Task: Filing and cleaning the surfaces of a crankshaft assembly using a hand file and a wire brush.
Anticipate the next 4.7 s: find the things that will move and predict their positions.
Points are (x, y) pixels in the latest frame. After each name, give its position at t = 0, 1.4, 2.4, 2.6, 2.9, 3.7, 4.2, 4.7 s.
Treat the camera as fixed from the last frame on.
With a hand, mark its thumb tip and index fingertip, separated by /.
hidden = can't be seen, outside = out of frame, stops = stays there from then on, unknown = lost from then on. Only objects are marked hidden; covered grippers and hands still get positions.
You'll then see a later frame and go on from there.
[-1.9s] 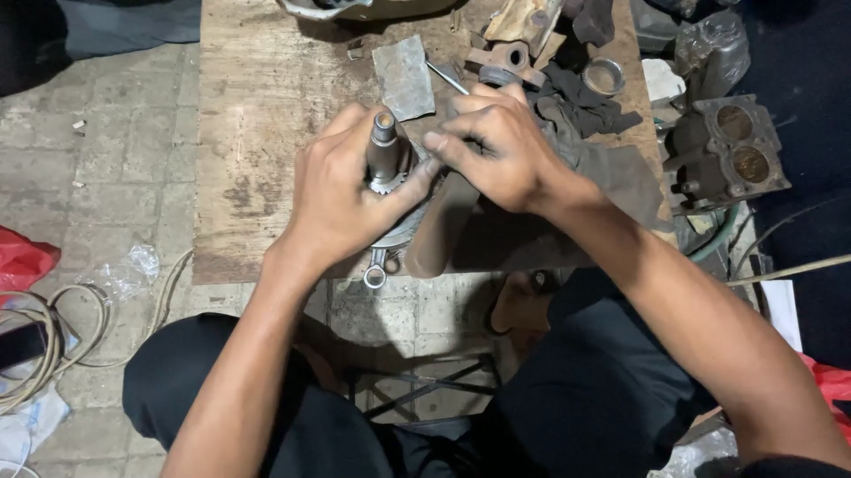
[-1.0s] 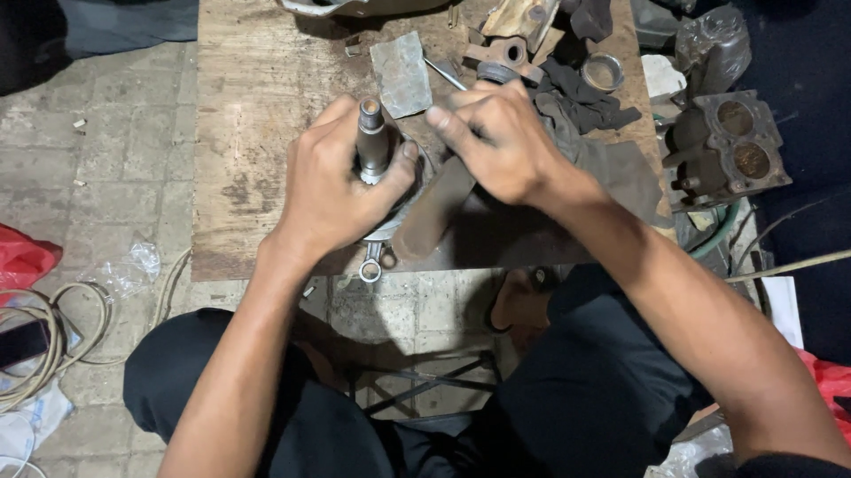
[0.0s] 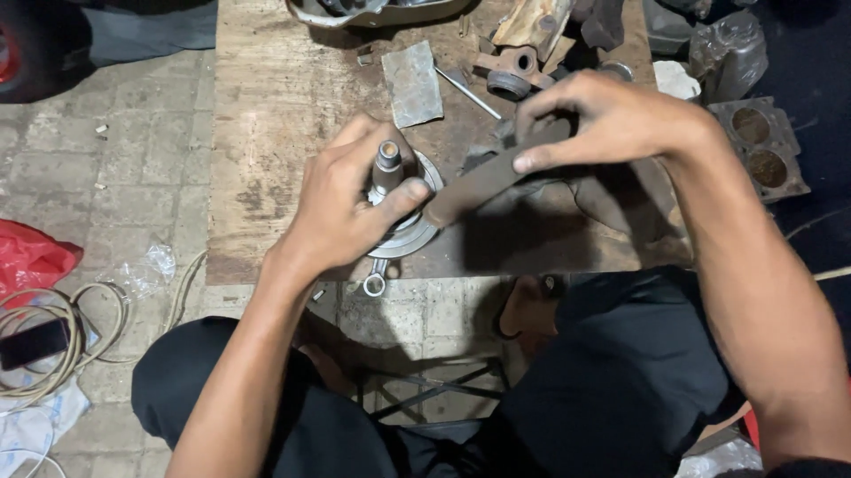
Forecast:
wooden-handled wire brush: (509, 169) (487, 191) (453, 203) (478, 150) (469, 167) (481, 140) (441, 223) (462, 188)
left hand: (428, 187)/(406, 172) (433, 187)/(406, 174) (416, 171)/(391, 170) (421, 169)/(398, 169) (413, 161)/(391, 165) (410, 150)/(387, 156) (412, 153)/(388, 157) (405, 145)/(382, 139)
right hand: (528, 170)/(531, 154) (505, 194)/(513, 179) (457, 162)/(442, 145) (483, 109)/(486, 112) (468, 117)/(473, 136) (486, 96)/(501, 110) (441, 173)/(451, 184) (466, 145)/(464, 148)

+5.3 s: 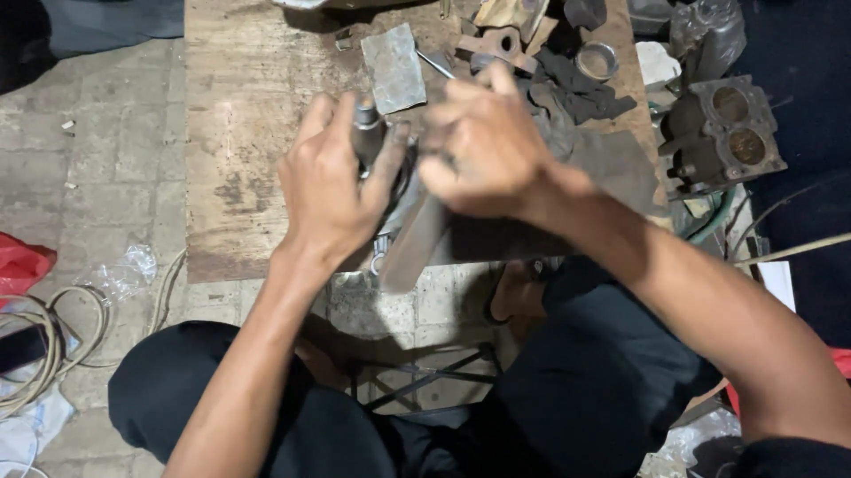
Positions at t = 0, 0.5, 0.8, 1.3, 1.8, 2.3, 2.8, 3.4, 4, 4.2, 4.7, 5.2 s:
wooden-handled wire brush: (433, 204) (465, 145) (442, 183) (476, 103) (437, 184) (446, 166) (474, 104) (450, 152) (436, 172) (455, 135) (453, 138) (430, 201)
left hand: (398, 123)/(370, 122) (393, 128)/(364, 118) (394, 121)/(367, 124) (396, 114)/(368, 117) (406, 118)/(374, 96) (401, 121)/(372, 110) (396, 114)/(369, 99) (400, 122)/(369, 113) (388, 120)/(366, 106) (394, 122)/(363, 119) (387, 114)/(362, 116) (397, 122)/(368, 108)
right hand: (439, 155)/(448, 169) (471, 100)/(482, 107) (446, 138)/(459, 155) (492, 60)/(510, 71) (450, 134)/(458, 137) (454, 120)/(465, 124) (484, 66)/(517, 89) (454, 110)/(478, 124) (441, 115)/(464, 133) (460, 90)/(487, 113) (460, 91)/(471, 100) (432, 150)/(446, 172)

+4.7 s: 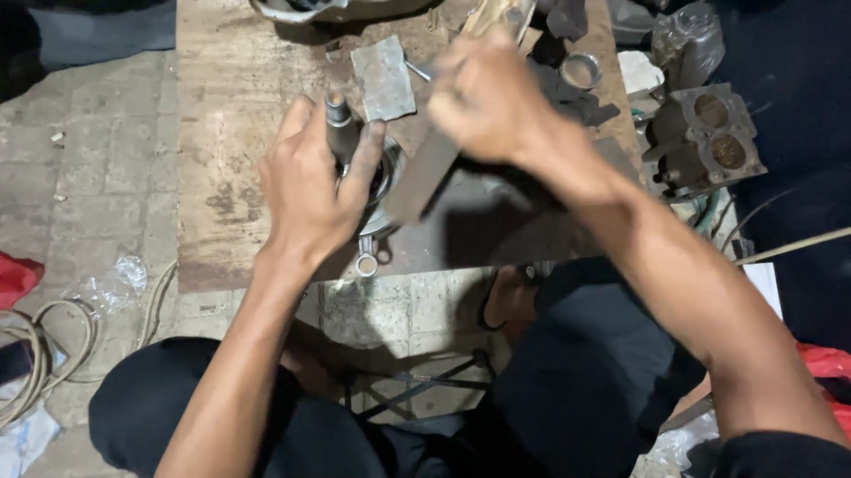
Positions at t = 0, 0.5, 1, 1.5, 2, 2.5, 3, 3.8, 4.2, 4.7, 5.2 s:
wooden-handled wire brush: (440, 146) (419, 207) (458, 123) (435, 174) (431, 185) (478, 143) (449, 163) (456, 128) (445, 152) (424, 208) (460, 141)
left hand: (375, 123)/(351, 126) (384, 131)/(356, 118) (380, 129)/(352, 128) (385, 124)/(342, 95) (375, 123)/(347, 117) (365, 134)/(344, 145) (394, 150)/(363, 143) (382, 136)/(356, 148) (393, 140)/(355, 129) (384, 137)/(348, 130) (390, 138)/(357, 141)
right hand: (446, 101)/(458, 109) (420, 158)/(434, 179) (465, 84)/(476, 104) (444, 125)/(454, 132) (442, 134)/(454, 153) (466, 126)/(473, 126) (449, 120)/(460, 134) (463, 82)/(484, 99) (447, 96)/(461, 120) (430, 155)/(424, 156) (469, 90)/(487, 121)

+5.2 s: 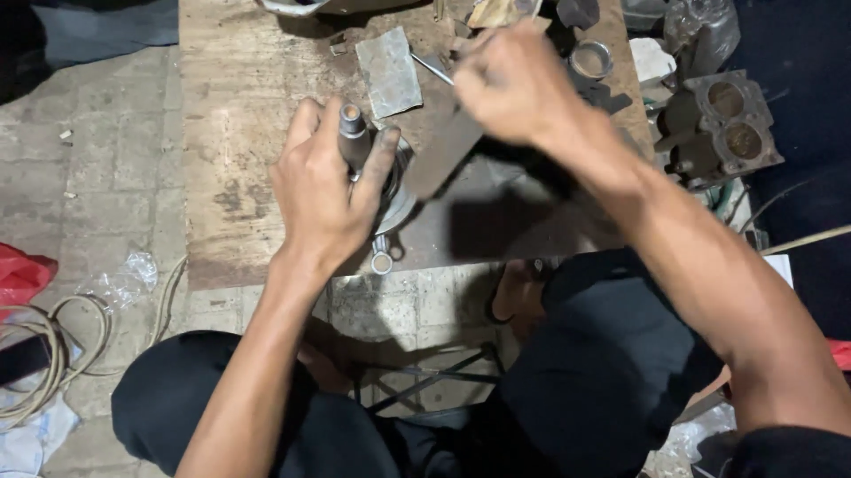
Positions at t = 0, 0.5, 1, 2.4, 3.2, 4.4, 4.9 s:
wooden-handled wire brush: (464, 130) (489, 111) (452, 146) (432, 189) (459, 138) (511, 88) (602, 159)
left hand: (392, 130)/(358, 135) (379, 129)/(353, 145) (398, 142)/(362, 138) (387, 136)/(354, 138) (393, 136)/(357, 130) (365, 142)/(349, 143) (374, 151)/(352, 151)
right hand: (472, 77)/(492, 109) (492, 62)/(511, 93) (454, 94)/(481, 108) (438, 139)/(446, 156) (462, 78)/(468, 99) (509, 44)/(526, 65) (572, 115)/(559, 158)

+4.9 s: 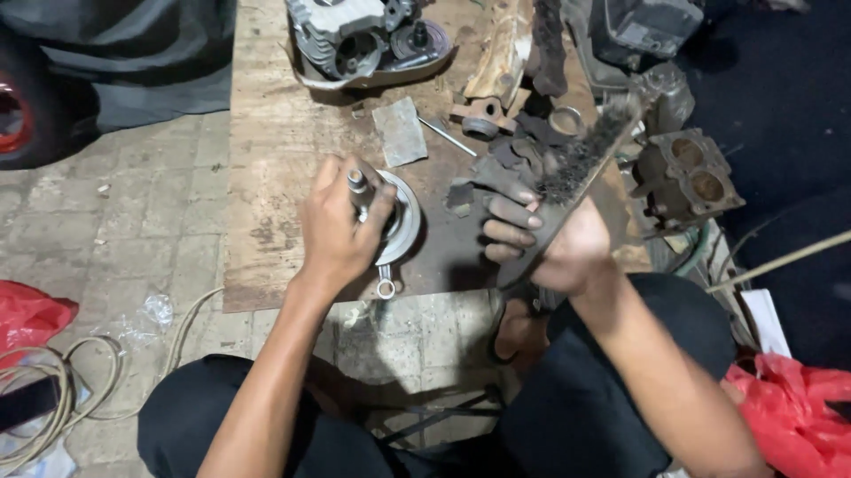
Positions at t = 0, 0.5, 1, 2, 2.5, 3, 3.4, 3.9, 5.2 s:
metal crankshaft with connecting rod: (376, 215) (372, 234) (381, 196) (376, 196) (375, 199) (371, 196) (375, 198) (380, 203) (376, 196)
wooden-handled wire brush: (569, 197) (532, 234) (519, 215) (425, 214) (451, 186) (495, 161) (443, 195) (454, 161) (461, 166)
left hand: (393, 187)/(375, 187) (398, 229)/(370, 229) (406, 147)/(379, 161) (402, 156)/(377, 166) (393, 155)/(373, 167) (376, 150)/(364, 175) (389, 154)/(371, 174) (402, 163)/(376, 137) (391, 155)/(367, 166)
right hand: (546, 164)/(536, 196) (517, 209)/(526, 227) (538, 186)/(503, 215) (413, 185)/(416, 190) (437, 159)/(441, 154) (494, 124)/(488, 146) (440, 158)/(439, 181) (449, 132)/(455, 131) (443, 141)/(461, 160)

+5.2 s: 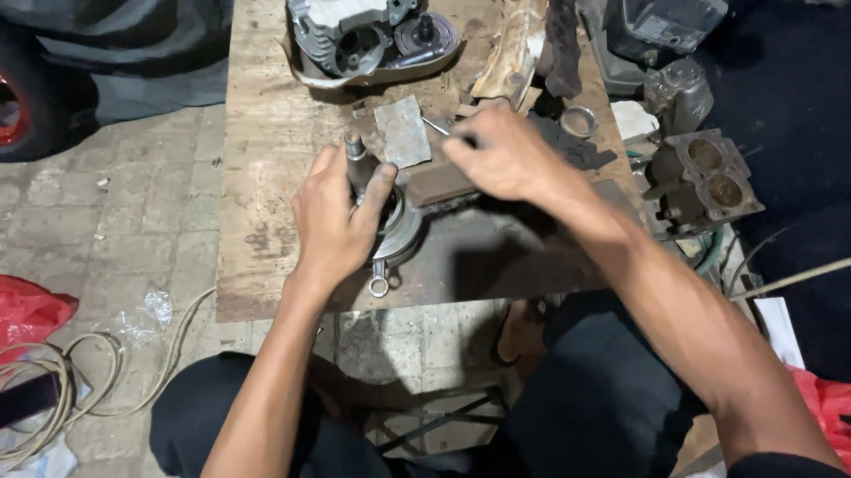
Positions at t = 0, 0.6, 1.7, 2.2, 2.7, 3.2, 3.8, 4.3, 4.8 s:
metal crankshaft with connecting rod: (376, 211) (363, 202) (369, 215) (374, 211) (378, 214) (373, 217) (359, 206) (375, 222) (369, 238)
wooden-handled wire brush: (465, 175) (477, 293) (524, 242) (528, 263) (493, 227) (510, 265) (503, 260) (532, 177) (494, 172)
left hand: (391, 169)/(367, 179) (365, 151)/(354, 179) (374, 167)/(367, 184) (389, 165)/(368, 175) (396, 174)/(371, 183) (386, 178)/(363, 188) (355, 150)/(348, 177) (397, 180)/(373, 190) (394, 215)/(368, 214)
right hand: (446, 150)/(465, 169) (434, 228)/(438, 300) (540, 191)/(516, 197) (559, 215)/(512, 193) (515, 162)/(469, 204) (526, 224)/(482, 232) (505, 259)/(503, 259) (532, 194)/(516, 160) (510, 141)/(484, 181)

